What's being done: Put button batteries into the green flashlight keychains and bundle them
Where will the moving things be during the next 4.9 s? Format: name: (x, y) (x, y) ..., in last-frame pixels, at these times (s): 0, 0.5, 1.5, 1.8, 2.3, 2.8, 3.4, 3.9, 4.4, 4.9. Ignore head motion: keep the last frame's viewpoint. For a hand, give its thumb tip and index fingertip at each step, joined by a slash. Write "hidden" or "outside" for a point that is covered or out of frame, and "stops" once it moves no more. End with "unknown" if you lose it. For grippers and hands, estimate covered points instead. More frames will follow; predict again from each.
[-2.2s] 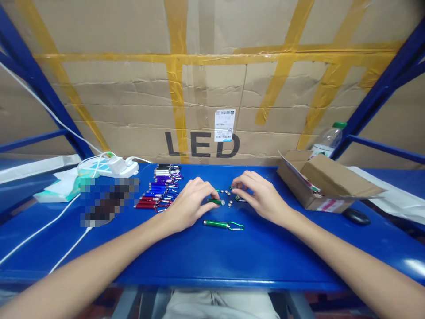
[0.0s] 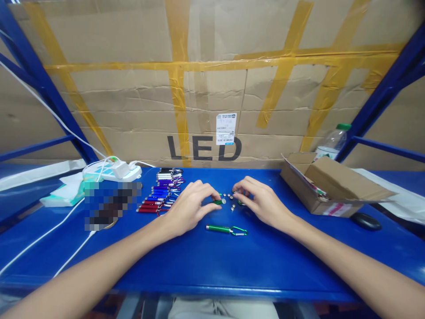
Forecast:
left hand: (221, 205)/(218, 203) (221, 205)/(219, 203) (225, 202)/(224, 201) (224, 202)/(226, 200) (225, 206)/(223, 203) (226, 208)/(223, 205) (222, 206)/(218, 203) (220, 202)/(223, 200) (218, 202)/(214, 198) (218, 197)/(211, 197)
right hand: (236, 193)/(235, 195) (234, 195)/(237, 196) (234, 199)/(233, 200) (234, 198)/(233, 199) (235, 198)/(233, 199) (235, 197)/(233, 198) (239, 192)/(234, 191) (239, 190)/(232, 186) (240, 191)/(231, 185) (240, 190)/(231, 181)

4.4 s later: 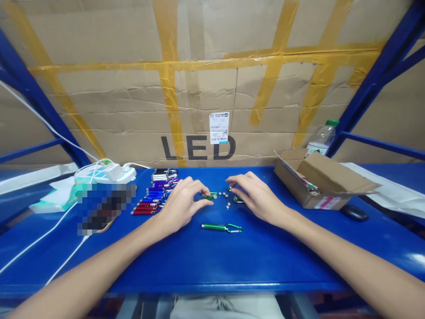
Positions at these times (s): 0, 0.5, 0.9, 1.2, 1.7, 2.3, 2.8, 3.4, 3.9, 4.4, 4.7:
green flashlight body: (209, 198) (208, 194) (209, 194) (212, 197) (214, 200) (216, 204) (217, 209) (217, 209) (217, 209) (215, 205) (214, 203)
left hand: (213, 201)/(209, 197) (212, 195)/(205, 197) (213, 197)/(216, 195) (216, 200)/(218, 197) (217, 204)/(219, 201) (220, 210)/(222, 206) (222, 216)/(223, 211) (224, 217)/(221, 214) (223, 216)/(221, 212) (221, 211)/(220, 208) (221, 210)/(219, 205)
right hand: (234, 189)/(225, 184) (234, 188)/(225, 179) (233, 191)/(223, 186) (233, 190)/(229, 192) (231, 193)/(223, 189) (229, 196)/(229, 197) (225, 204)/(226, 202) (220, 210)/(223, 207) (219, 212)/(222, 207) (227, 199)/(225, 199) (228, 203)/(219, 202)

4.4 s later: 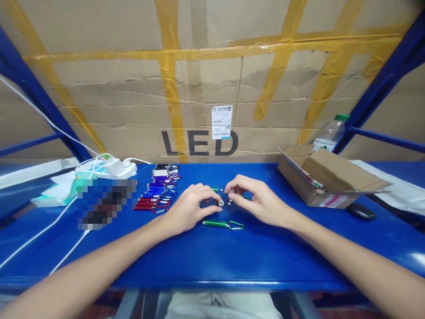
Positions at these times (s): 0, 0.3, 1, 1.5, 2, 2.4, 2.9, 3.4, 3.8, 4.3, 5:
right hand: (229, 196)/(227, 196) (230, 200)/(221, 198) (231, 202)/(226, 202) (230, 203)/(231, 206) (225, 206)/(225, 202) (222, 212)/(225, 204) (226, 207)/(224, 205) (233, 201)/(233, 206) (228, 199)/(228, 201) (226, 206)/(226, 210) (235, 189)/(230, 188)

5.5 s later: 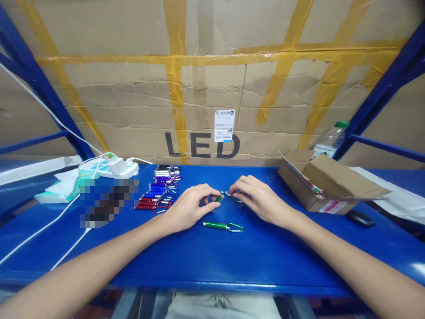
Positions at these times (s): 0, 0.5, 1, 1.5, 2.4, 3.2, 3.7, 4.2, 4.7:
green flashlight body: (218, 198) (218, 199) (214, 207) (219, 200) (215, 198) (214, 202) (214, 201) (217, 200) (210, 195)
small silver flashlight cap: (229, 192) (225, 194) (225, 199) (225, 198) (222, 196) (223, 200) (223, 201) (224, 199) (216, 194)
left hand: (221, 204)/(223, 199) (221, 201)/(223, 201) (225, 197)/(228, 210) (225, 204)/(223, 205) (222, 196)/(219, 207) (224, 203)/(225, 205) (224, 204)/(225, 208) (223, 205)/(223, 203) (218, 197)/(215, 200)
right hand: (236, 194)/(231, 197) (231, 198)/(224, 195) (231, 196)/(227, 192) (230, 196)/(229, 199) (227, 196)/(228, 199) (229, 203)/(224, 205) (230, 204)/(226, 205) (229, 193)/(233, 202) (240, 201)/(247, 206)

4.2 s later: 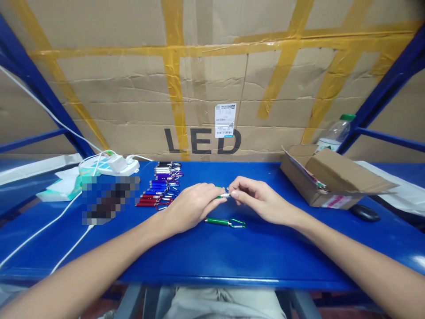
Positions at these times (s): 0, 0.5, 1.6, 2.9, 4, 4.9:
green flashlight body: (218, 197) (212, 192) (218, 196) (214, 189) (218, 215) (216, 219)
green flashlight body: (212, 187) (212, 187) (212, 187) (212, 187) (212, 187) (211, 195)
green end cap with carabiner: hidden (240, 196) (229, 193) (226, 190) (234, 217) (235, 221)
small silver flashlight cap: (225, 195) (218, 191) (223, 196) (220, 188) hidden hidden
left hand: (224, 201)/(224, 199) (220, 193)/(217, 197) (222, 199)/(227, 198) (218, 191)/(219, 191) (222, 207)/(219, 213) (210, 197)/(213, 193)
right hand: (231, 190)/(234, 198) (242, 197)/(249, 202) (230, 198)/(222, 195) (229, 196)/(221, 190) (236, 210)/(234, 218) (231, 203)/(229, 204)

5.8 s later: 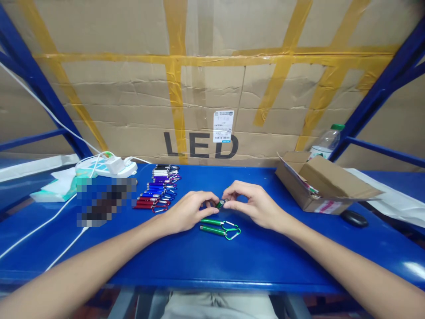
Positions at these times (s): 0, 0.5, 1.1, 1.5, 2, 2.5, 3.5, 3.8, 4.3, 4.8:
green flashlight body: (218, 205) (219, 209) (219, 208) (217, 203) (213, 198) (216, 201) (214, 202) (215, 203) (217, 205) (218, 205)
left hand: (219, 210)/(220, 207) (222, 215)/(220, 212) (220, 212)/(220, 210) (218, 207)/(219, 204) (214, 203)/(215, 199) (216, 206)/(218, 201) (216, 208)/(218, 203) (216, 208)/(219, 203) stops
right hand: (223, 204)/(225, 202) (222, 206)/(222, 202) (221, 212)/(227, 211) (222, 210)/(225, 204) (231, 199)/(220, 193) (228, 196)/(230, 199) (233, 201)/(236, 203) (230, 203)/(234, 209) (225, 207)/(222, 207) (225, 203)/(223, 204)

